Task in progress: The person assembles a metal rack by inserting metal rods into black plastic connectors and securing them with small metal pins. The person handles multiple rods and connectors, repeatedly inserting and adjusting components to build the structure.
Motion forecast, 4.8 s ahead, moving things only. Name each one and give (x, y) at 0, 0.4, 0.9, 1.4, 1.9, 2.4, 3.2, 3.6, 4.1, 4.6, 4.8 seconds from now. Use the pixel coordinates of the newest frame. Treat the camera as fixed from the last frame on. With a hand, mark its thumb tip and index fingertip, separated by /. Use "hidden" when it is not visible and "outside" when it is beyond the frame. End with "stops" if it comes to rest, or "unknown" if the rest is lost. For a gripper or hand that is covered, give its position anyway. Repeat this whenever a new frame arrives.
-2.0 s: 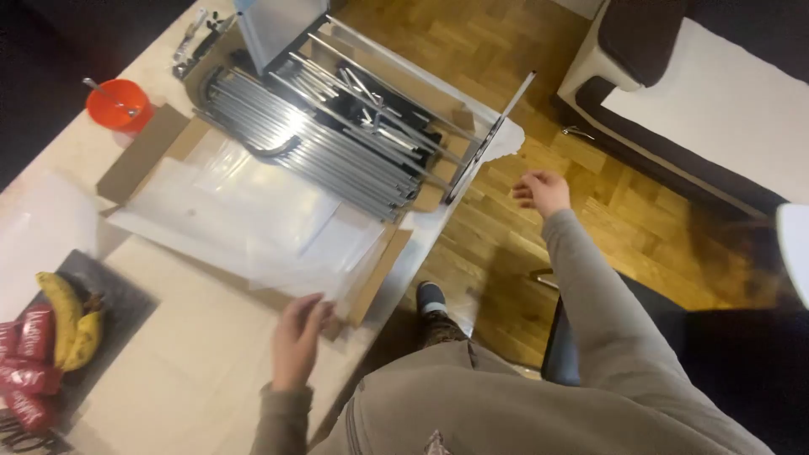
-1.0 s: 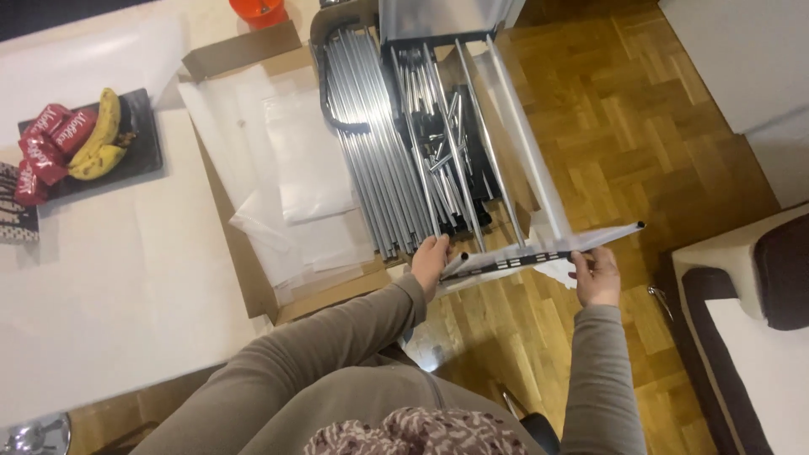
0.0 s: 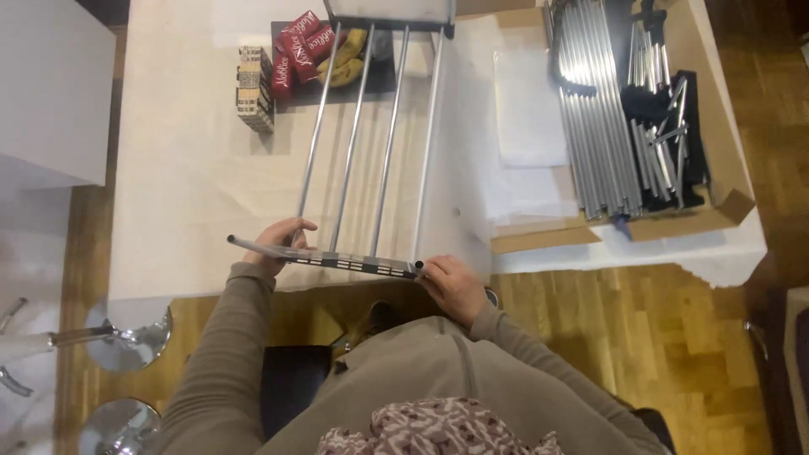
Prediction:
metal rack shelf with translucent panels: (373, 139) (368, 146) (340, 155) (330, 159) (347, 144) (250, 205) (273, 188) stops
black plastic connector bar: hidden hidden hidden hidden hidden hidden hidden (723, 131) (692, 106) (752, 77) (692, 106)
left hand: (299, 221)/(314, 226) (285, 201)/(303, 208) (201, 228)/(208, 223) (306, 263)/(286, 262) (276, 261)/(281, 262) (113, 291)/(114, 302) (268, 307)/(264, 301) (467, 195)/(473, 184) (644, 178)/(641, 159) (650, 169)/(643, 164) (696, 124)/(670, 126)
right hand: (421, 278)/(421, 273) (386, 283)/(388, 278) (324, 279)/(322, 268) (447, 163)/(443, 155) (469, 85)/(471, 79) (394, 221)/(400, 213) (477, 265)/(478, 259) (735, 197)/(734, 194) (681, 141)/(693, 137) (732, 125)/(760, 115) (683, 150)/(704, 131)

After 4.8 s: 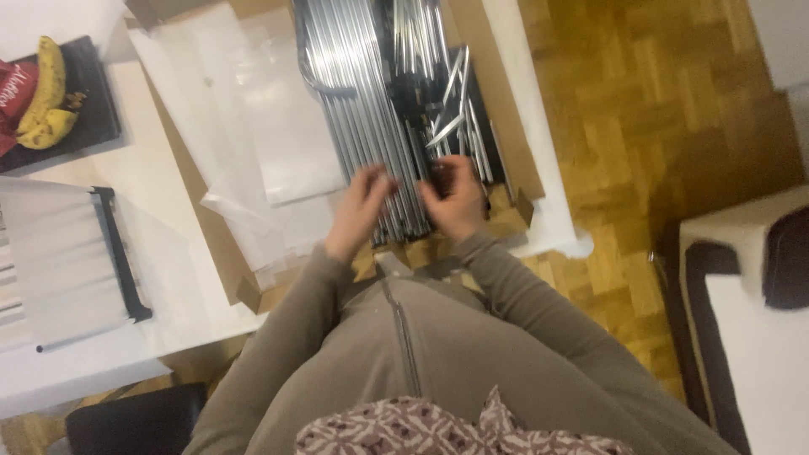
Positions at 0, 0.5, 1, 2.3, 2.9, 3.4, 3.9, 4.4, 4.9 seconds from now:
black plastic connector bar: (420, 133) (302, 207) (313, 203) (305, 196) (319, 221) (370, 296) (272, 198) (256, 163) (274, 177)
short metal rod: hidden hidden (429, 122) (328, 189) (352, 209) (393, 296) (308, 106) (236, 44) (264, 70)
left hand: (388, 178)/(389, 167) (290, 186)/(321, 191) (297, 168)/(331, 197) (307, 219)/(310, 222) (322, 235)/(327, 213) (390, 299)/(377, 279) (284, 241)/(299, 255) (269, 179)/(300, 192) (283, 192)/(312, 206)
right hand: (420, 187)/(438, 161) (471, 152)/(472, 145) (447, 130)/(448, 122) (343, 190)/(331, 212) (354, 214)/(367, 214) (384, 305)/(400, 309) (466, 168)/(473, 136) (467, 130)/(470, 126) (481, 157)/(479, 157)

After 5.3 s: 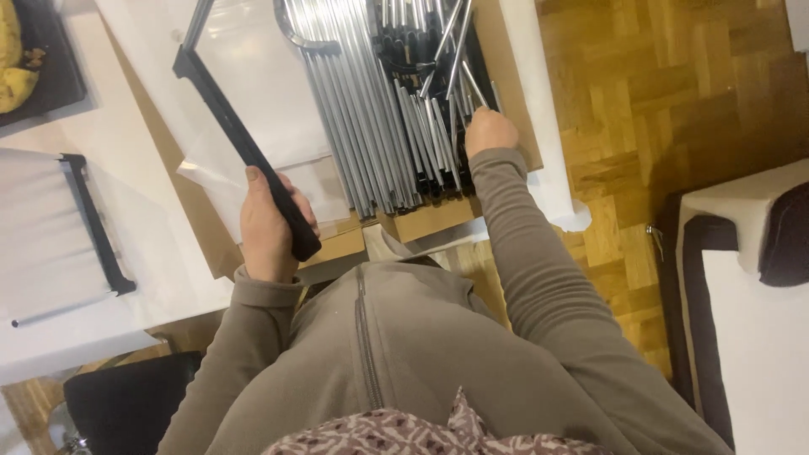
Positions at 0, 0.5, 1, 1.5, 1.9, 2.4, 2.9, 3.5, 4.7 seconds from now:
black plastic connector bar: (247, 149) (254, 136) (269, 128) (263, 141) (284, 142) (349, 165) (132, 147) (216, 155) (268, 206)
short metal rod: (198, 21) hidden hidden hidden hidden (472, 123) (377, 95) (273, 63) hidden
short metal rod: (475, 88) (335, 217) (305, 251) (320, 246) (284, 245) (244, 244) (208, 243) hidden (158, 274)
left hand: (244, 169)/(290, 186) (238, 164)/(290, 189) (258, 153)/(286, 172) (263, 169)/(287, 191) (284, 188)/(285, 186) (304, 226)/(286, 212) (131, 178)/(143, 191) (212, 219)/(201, 221) (176, 255)/(176, 238)
right hand: (475, 125)/(479, 132) (354, 226)/(362, 217) (342, 237)/(323, 231) (330, 247)/(342, 233) (313, 263)/(326, 251) (315, 266)/(306, 251) (353, 230)/(353, 213) (238, 275)/(253, 267) (310, 173)/(324, 185)

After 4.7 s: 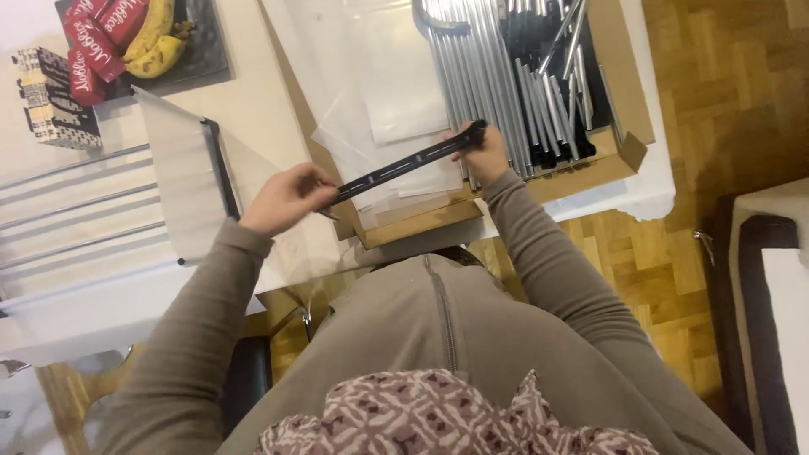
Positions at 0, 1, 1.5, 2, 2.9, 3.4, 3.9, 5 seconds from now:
black plastic connector bar: (404, 166) (344, 168) (323, 126) (382, 129) stops
short metal rod: hidden hidden (394, 104) (416, 78) (430, 75) stops
short metal rod: (329, 214) (307, 203) (297, 198) (396, 203) (383, 200) stops
left hand: (343, 197)/(335, 185) (289, 187)/(286, 184) (290, 175)/(291, 180) (379, 186)/(382, 193) (478, 149)/(454, 150) (534, 134)/(520, 133) (538, 137)/(530, 136) (540, 133)/(525, 123)
right hand: (445, 137)/(457, 147) (407, 149)/(405, 143) (435, 191)/(431, 165) (599, 160)/(596, 148) (583, 90)/(588, 85) (572, 77)/(581, 70) (582, 83)/(588, 84) (571, 127)/(558, 87)

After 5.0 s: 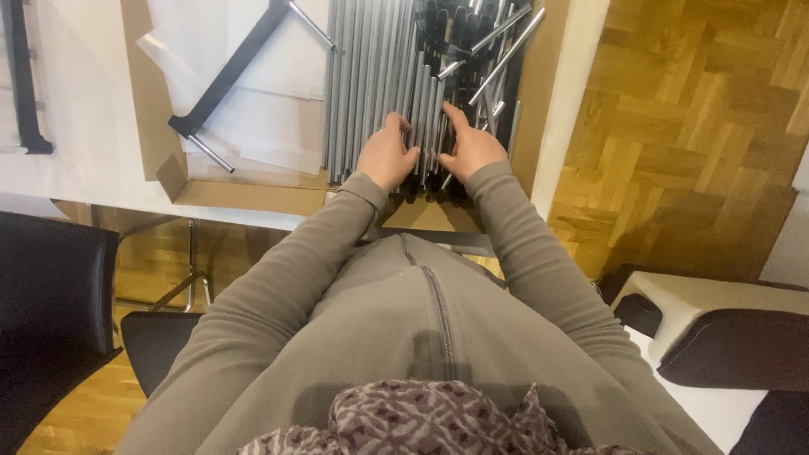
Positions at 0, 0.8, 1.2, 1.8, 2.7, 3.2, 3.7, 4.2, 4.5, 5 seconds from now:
black plastic connector bar: hidden outside outside outside outside (517, 29) (502, 51) (497, 21) (382, 107) (374, 114)
short metal rod: hidden (392, 116) (372, 110) (378, 32) (384, 64) (403, 93) (382, 94) (357, 116) (325, 147) (380, 167)
short metal rod: hidden hidden hidden hidden (372, 68) (391, 96) (371, 102) (349, 125) (319, 156) (366, 183)
left hand: (415, 150)/(405, 131) (407, 119)/(401, 121) (370, 109)/(385, 125) (385, 27)/(395, 40) (390, 52)/(397, 50) (413, 85)/(420, 80) (386, 87)/(397, 80) (358, 104)/(371, 103) (321, 134)/(339, 126) (380, 161)/(383, 161)
right hand: (443, 159)/(450, 107) (470, 46)/(480, 39) outside outside (590, 108)/(598, 108) (513, 64)/(518, 74) (497, 65)/(520, 63) (481, 15)/(521, 5) (374, 114)/(401, 96) (382, 133)/(376, 136)

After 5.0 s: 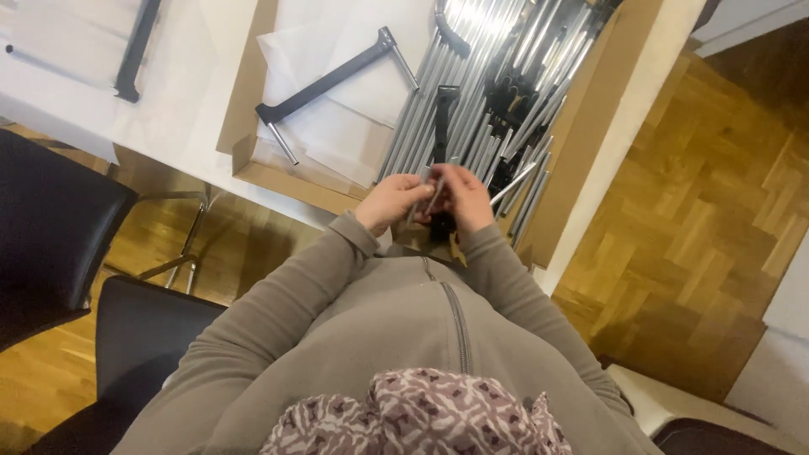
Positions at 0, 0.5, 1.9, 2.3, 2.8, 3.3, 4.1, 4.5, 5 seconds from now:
black plastic connector bar: (442, 149) (442, 166) (223, 266) (242, 276) (262, 288) (356, 251) (418, 311) (338, 256) (356, 319)
short metal rod: (434, 195) (539, 199) (326, 159) (359, 185) (348, 221) hidden hidden hidden hidden
short metal rod: (416, 205) (441, 135) (246, 206) (266, 256) (272, 280) (304, 286) (352, 296) (402, 237) (415, 296)
left hand: (435, 189)/(435, 191) (452, 146)/(434, 138) (269, 202)/(307, 192) (288, 247)/(303, 246) (301, 268)/(310, 266) (342, 214)/(385, 226) (378, 332)/(404, 270) (377, 255)/(359, 245) (382, 318)/(371, 303)
right hand: (446, 166)/(436, 168) (533, 199)/(529, 200) (333, 165)/(334, 162) (355, 199)/(368, 188) (367, 218)/(342, 250) (447, 186)/(447, 193) (494, 210)/(484, 235) (396, 220)/(394, 217) (393, 307)/(419, 315)

